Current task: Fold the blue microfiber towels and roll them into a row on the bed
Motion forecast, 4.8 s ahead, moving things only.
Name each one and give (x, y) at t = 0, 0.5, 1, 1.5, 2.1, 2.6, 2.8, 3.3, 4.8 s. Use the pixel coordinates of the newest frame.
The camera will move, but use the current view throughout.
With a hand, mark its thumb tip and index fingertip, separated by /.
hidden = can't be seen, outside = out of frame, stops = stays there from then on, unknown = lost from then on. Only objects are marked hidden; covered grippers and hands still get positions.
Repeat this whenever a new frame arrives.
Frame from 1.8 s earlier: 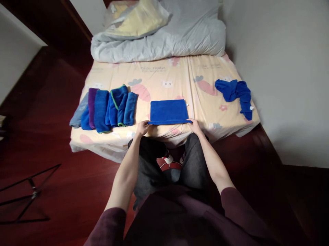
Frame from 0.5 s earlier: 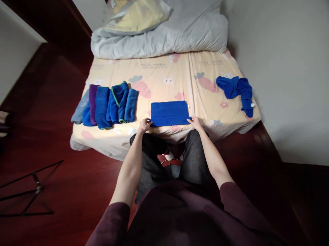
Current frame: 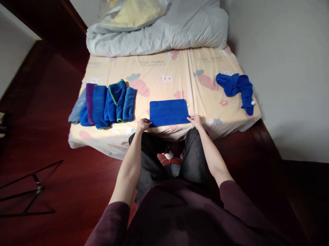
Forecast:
left hand: (152, 123)/(150, 122) (151, 123)/(150, 122) (151, 123)/(150, 123) (151, 123)/(149, 123) (155, 123)/(157, 119) (153, 127)/(158, 118) (153, 125)/(158, 118) (150, 124)/(153, 115) (150, 120)/(150, 117)
right hand: (185, 117)/(189, 118) (185, 118)/(189, 118) (185, 118)/(190, 118) (185, 118)/(189, 118) (186, 118)/(184, 117) (186, 122)/(180, 117) (187, 122)/(181, 116) (188, 120)/(183, 114) (185, 117)/(188, 114)

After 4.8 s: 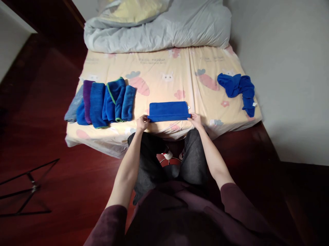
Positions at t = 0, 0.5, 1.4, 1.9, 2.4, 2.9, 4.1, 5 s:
blue microfiber towel: (169, 111) (169, 111) (169, 113) (169, 114) (169, 114) (169, 114) (169, 112) (168, 118)

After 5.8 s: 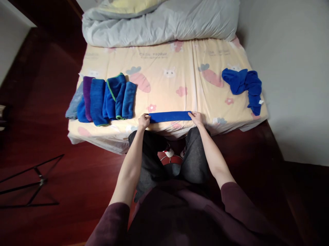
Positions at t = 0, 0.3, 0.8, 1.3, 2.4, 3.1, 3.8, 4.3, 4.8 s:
blue microfiber towel: (170, 117) (169, 116) (169, 116) (169, 116) (171, 115) (171, 110) (140, 96) (132, 100) (130, 100)
left hand: (149, 117)/(150, 115) (150, 117)/(150, 115) (151, 116)/(150, 117) (152, 116)/(151, 119) (154, 112)/(153, 114) (158, 100)/(155, 101) (133, 87)/(131, 79) (120, 90)/(120, 83) (117, 90)/(118, 82)
right hand: (188, 113)/(189, 115) (188, 113)/(189, 115) (188, 113)/(187, 112) (187, 114)/(186, 113) (188, 114)/(186, 113) (183, 115)/(185, 108) (139, 109)/(144, 103) (131, 111)/(133, 104) (130, 111)/(132, 103)

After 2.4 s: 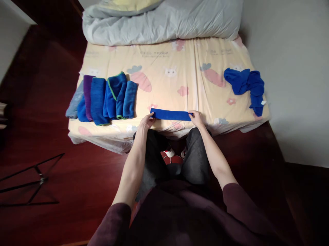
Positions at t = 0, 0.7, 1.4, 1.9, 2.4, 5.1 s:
blue microfiber towel: (172, 115) (172, 110) (142, 95) (133, 99) (132, 99) (133, 96)
left hand: (155, 112)/(153, 114) (160, 100)/(156, 101) (134, 87)/(133, 79) (121, 90)/(120, 82) (118, 89)/(119, 82) (153, 114)/(156, 106)
right hand: (189, 114)/(187, 113) (185, 116)/(186, 108) (140, 108)/(145, 103) (132, 111)/(134, 104) (130, 111)/(133, 103) unknown

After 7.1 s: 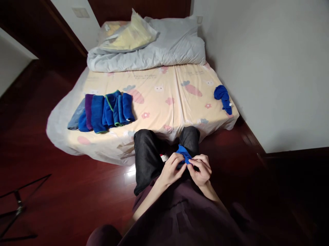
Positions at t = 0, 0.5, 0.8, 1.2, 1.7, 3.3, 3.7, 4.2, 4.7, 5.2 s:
blue microfiber towel: (184, 154) (184, 156) (180, 152) (178, 150) (163, 150) (168, 115) (175, 110) (173, 84) (176, 101) (177, 106)
left hand: (186, 164)/(187, 161) (180, 157)/(183, 156) (161, 154)/(165, 147) (136, 163)/(146, 156) (105, 156)/(115, 150) (99, 100)/(96, 101) (114, 93)/(109, 95) (114, 71)/(112, 70) (138, 113)/(140, 115) (139, 125)/(142, 126)
right hand: (190, 161)/(188, 161) (190, 159)/(187, 158) (199, 150)/(197, 149) (222, 137)/(219, 137) (208, 141)/(214, 148) (241, 107)/(239, 108) (238, 97)/(240, 100) (229, 74)/(230, 73) (215, 105)/(213, 103) (213, 116)/(210, 115)

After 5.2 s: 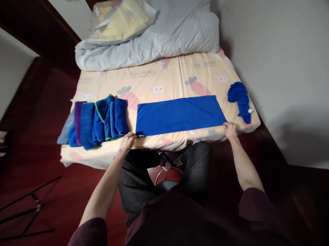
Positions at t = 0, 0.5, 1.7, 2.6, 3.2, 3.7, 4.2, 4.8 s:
left hand: (133, 139)/(138, 139) (139, 132)/(144, 129) (162, 127)/(161, 120) (148, 126)/(143, 121) (182, 117)/(180, 110) (149, 111)/(144, 107) (147, 111)/(141, 106) (147, 110)/(141, 106)
right hand: (225, 126)/(221, 124) (212, 125)/(211, 123) (211, 119)/(214, 112) (213, 119)/(213, 114) (213, 119)/(213, 114) (213, 119)/(213, 113) (213, 119)/(213, 114) (172, 112)/(172, 106)

